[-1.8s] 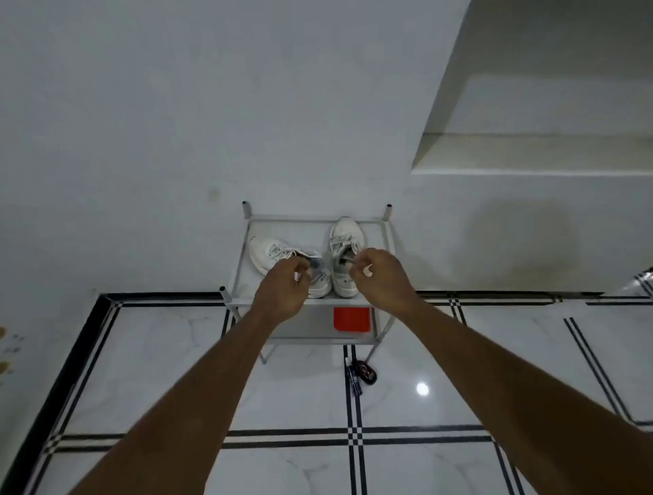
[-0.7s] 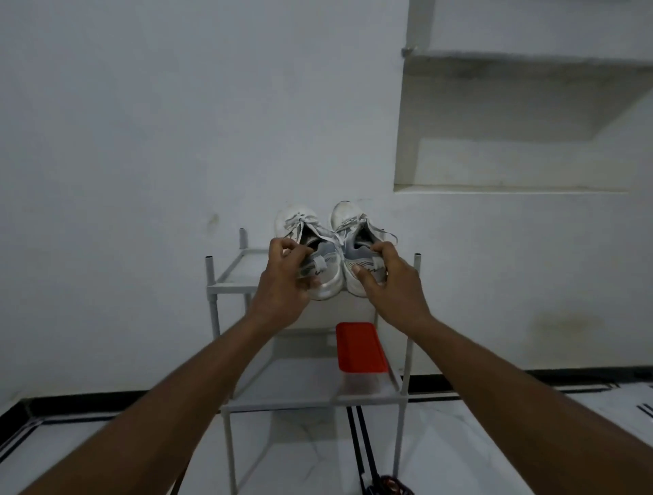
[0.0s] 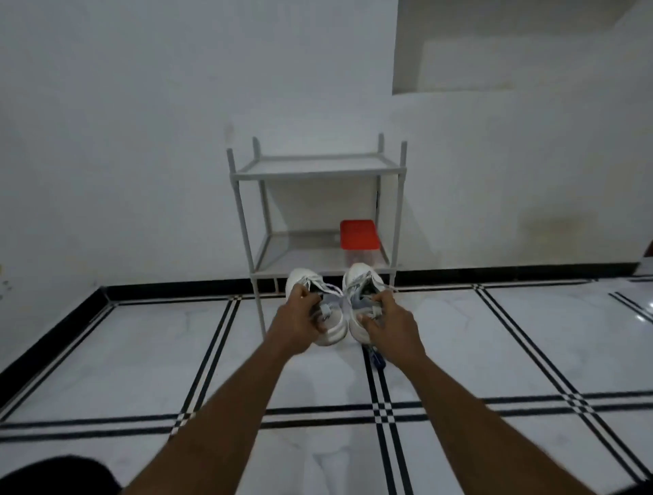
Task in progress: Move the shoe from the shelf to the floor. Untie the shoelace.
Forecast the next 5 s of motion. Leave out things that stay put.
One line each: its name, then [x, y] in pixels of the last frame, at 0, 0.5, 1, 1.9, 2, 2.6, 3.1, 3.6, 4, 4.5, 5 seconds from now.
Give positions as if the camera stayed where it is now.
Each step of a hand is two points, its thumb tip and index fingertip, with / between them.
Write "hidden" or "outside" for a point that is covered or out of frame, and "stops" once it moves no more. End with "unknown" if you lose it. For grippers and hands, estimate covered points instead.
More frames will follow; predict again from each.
white sneaker: [315, 303] [328, 392] [347, 380] stops
white sneaker: [363, 300] [365, 406] [370, 415] [372, 423] [369, 421] stops
white shoelace: [361, 283] [361, 393] [368, 403] [368, 408] [365, 407] [367, 413] [365, 408] [357, 379] [365, 408] [363, 410] [360, 394]
left hand: [323, 326]/[325, 306] [314, 433]/[317, 422] [350, 425]/[349, 421] [355, 379]/[353, 385] [343, 362]/[345, 364] [356, 412]/[357, 410] [360, 409]/[358, 412] [341, 341]/[343, 347] [375, 416]/[370, 422] [368, 422]/[365, 425] [352, 362]/[357, 377]
right hand: [361, 317]/[371, 302] [362, 438]/[372, 424] [362, 451]/[383, 434] [366, 452]/[388, 436] [367, 452]/[387, 438] [367, 450]/[385, 439] [359, 448]/[381, 437] [363, 447]/[379, 440] [363, 443]/[379, 441] [360, 444]/[378, 442] [364, 448]/[378, 443]

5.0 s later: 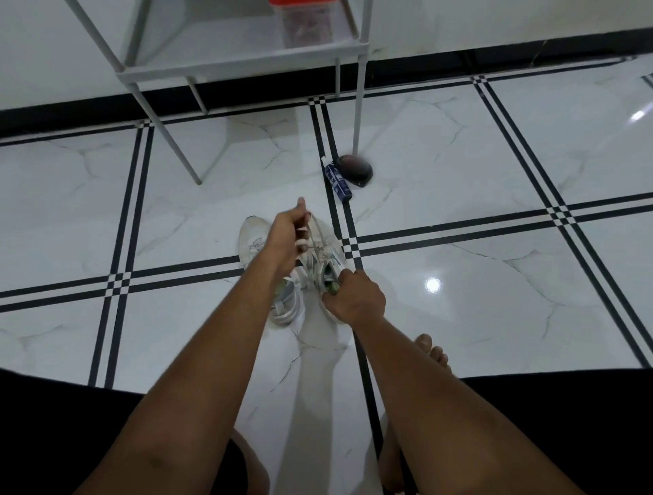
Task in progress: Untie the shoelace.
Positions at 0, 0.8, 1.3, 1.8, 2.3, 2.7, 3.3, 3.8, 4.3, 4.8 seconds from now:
white sneaker: [262, 255] [262, 255] [262, 255] [262, 255] [236, 271] stops
white sneaker: [324, 267] [324, 269] [322, 269] [321, 270] [318, 272] [306, 276] [300, 280] [310, 281] stops
white shoelace: [315, 241] [320, 252] [322, 252] [321, 256] [317, 257] [303, 264] [296, 259] [308, 262] [313, 261] [306, 258]
left hand: [302, 202]/[310, 221] [316, 275]/[318, 272] [316, 273]/[314, 273] [309, 269]/[306, 270] [262, 278]/[257, 269] [292, 275]/[290, 275] [281, 278]/[286, 274] [287, 283]/[297, 279] [290, 280]/[295, 277] [286, 284]/[296, 278]
right hand: [324, 292]/[340, 283] [324, 242]/[331, 256] [362, 226]/[392, 223] [337, 266]/[330, 252] [323, 265]/[319, 262] [310, 270]/[308, 263] [312, 254]/[316, 254] [314, 275]/[314, 268] [315, 279]/[316, 266] [300, 275]/[314, 273]

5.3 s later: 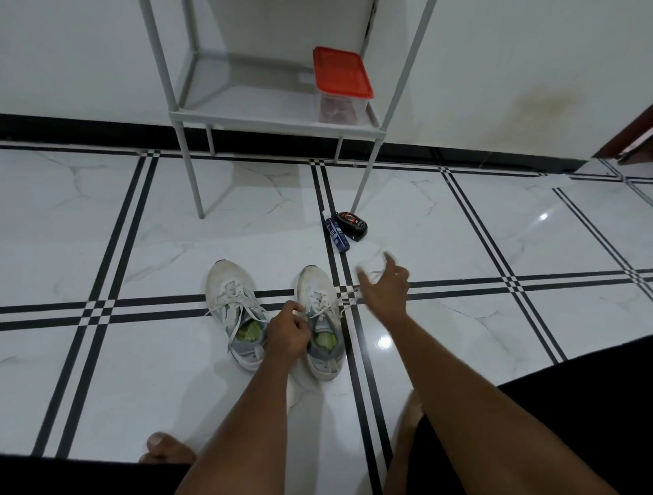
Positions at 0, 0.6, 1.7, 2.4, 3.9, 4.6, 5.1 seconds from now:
white shoelace: [321, 301] [339, 290] [322, 306] [318, 301] [317, 300] [316, 301] [310, 298]
left hand: [298, 321]/[303, 313] [302, 320]/[305, 311] [310, 302]/[316, 300] [321, 312]/[315, 307] [317, 314]/[317, 309] [316, 307]/[305, 303] [318, 314]/[320, 310]
right hand: [360, 272]/[381, 259] [348, 262]/[360, 259] [341, 321]/[338, 331] [334, 319]/[333, 330] [331, 319]/[331, 329] [327, 313]/[327, 324] [333, 313]/[332, 313]

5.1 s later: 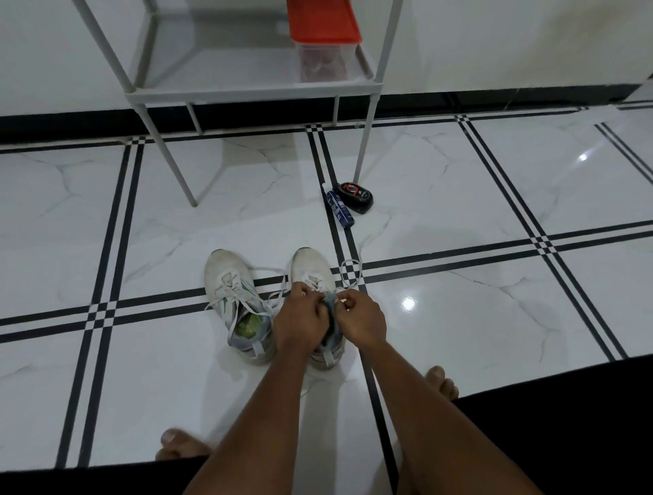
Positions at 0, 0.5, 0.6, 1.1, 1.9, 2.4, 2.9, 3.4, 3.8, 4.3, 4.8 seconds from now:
white shoelace: [310, 286] [312, 286] [312, 284] [316, 287] [319, 285] [306, 285] [317, 290] [320, 289] [321, 288] [326, 290] [322, 286]
left hand: [320, 303]/[322, 298] [325, 298]/[322, 289] [320, 301]/[320, 297] [326, 302]/[323, 288] [325, 304]/[322, 298] [297, 277]/[264, 256] [298, 312]/[302, 306] stops
right hand: [337, 300]/[336, 300] [337, 302]/[337, 301] [336, 301]/[336, 300] [343, 302]/[340, 301] [343, 303]/[342, 300] [342, 303]/[341, 303] [325, 309]/[318, 296] [321, 301]/[320, 294] [319, 303]/[317, 304] [322, 295]/[326, 287] [319, 303]/[321, 304]

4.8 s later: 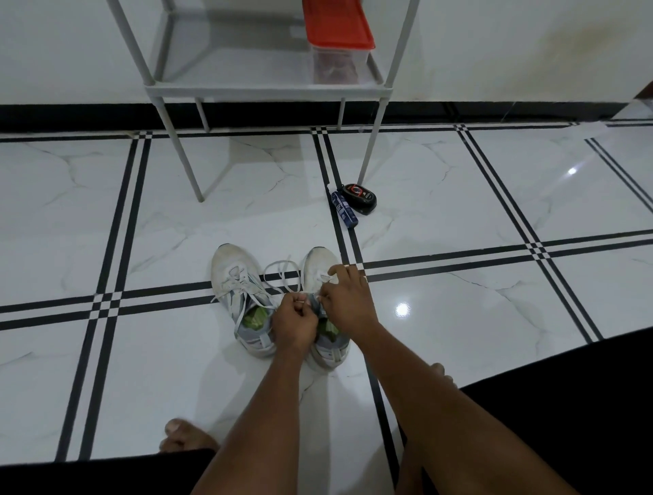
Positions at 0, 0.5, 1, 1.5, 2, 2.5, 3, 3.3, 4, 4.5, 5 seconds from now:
white shoelace: [328, 282] [333, 281] [349, 266] [330, 283] [326, 282] [325, 284] [336, 273] [324, 282] [327, 285] [325, 285] [321, 289]
left hand: [301, 308]/[306, 302] [301, 309]/[306, 303] [300, 308]/[305, 305] [303, 309]/[307, 300] [311, 294]/[316, 296] [306, 299]/[311, 301] [305, 300]/[310, 304] [304, 301]/[310, 304] [303, 302]/[308, 306] [302, 304]/[302, 290] [320, 305]/[316, 295]
right hand: [324, 298]/[326, 299] [329, 283]/[334, 275] [372, 222]/[371, 223] [342, 298]/[340, 282] [329, 292]/[329, 293] [323, 294]/[324, 290] [344, 263]/[347, 252] [325, 298]/[323, 299] [322, 294]/[318, 294] [327, 300]/[343, 296] [351, 305]/[351, 317]

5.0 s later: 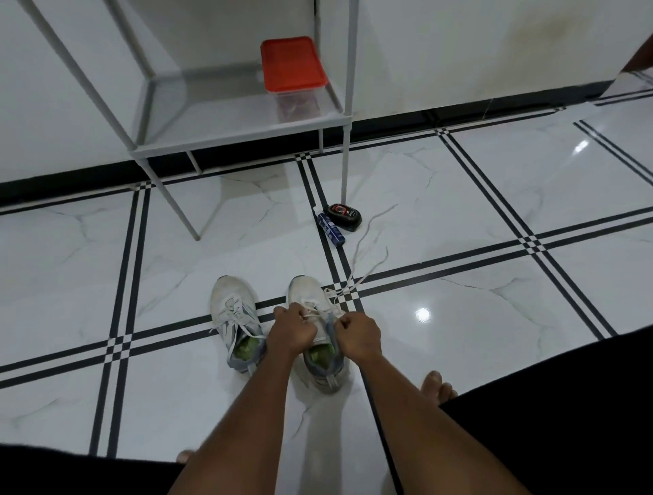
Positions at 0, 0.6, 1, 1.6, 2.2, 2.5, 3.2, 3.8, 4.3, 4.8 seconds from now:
white shoelace: [309, 311] [314, 310] [318, 307] [305, 300] [313, 307] [310, 296] [310, 301] [304, 306] [313, 312] [314, 309]
left hand: [309, 327]/[306, 317] [313, 317]/[308, 315] [315, 316]/[316, 311] [290, 291]/[299, 289] [311, 309]/[306, 311] [293, 291]/[301, 287] [296, 285]/[304, 287] [285, 297]/[286, 296] [313, 320]/[310, 319] [313, 318]/[315, 316]
right hand: [340, 323]/[341, 335] [337, 319]/[337, 327] [337, 320]/[336, 328] [338, 319]/[339, 333] [335, 322]/[338, 334] [338, 319]/[340, 329] [339, 319]/[343, 330] [335, 318]/[340, 328] [323, 315]/[323, 323] [335, 314]/[333, 321]

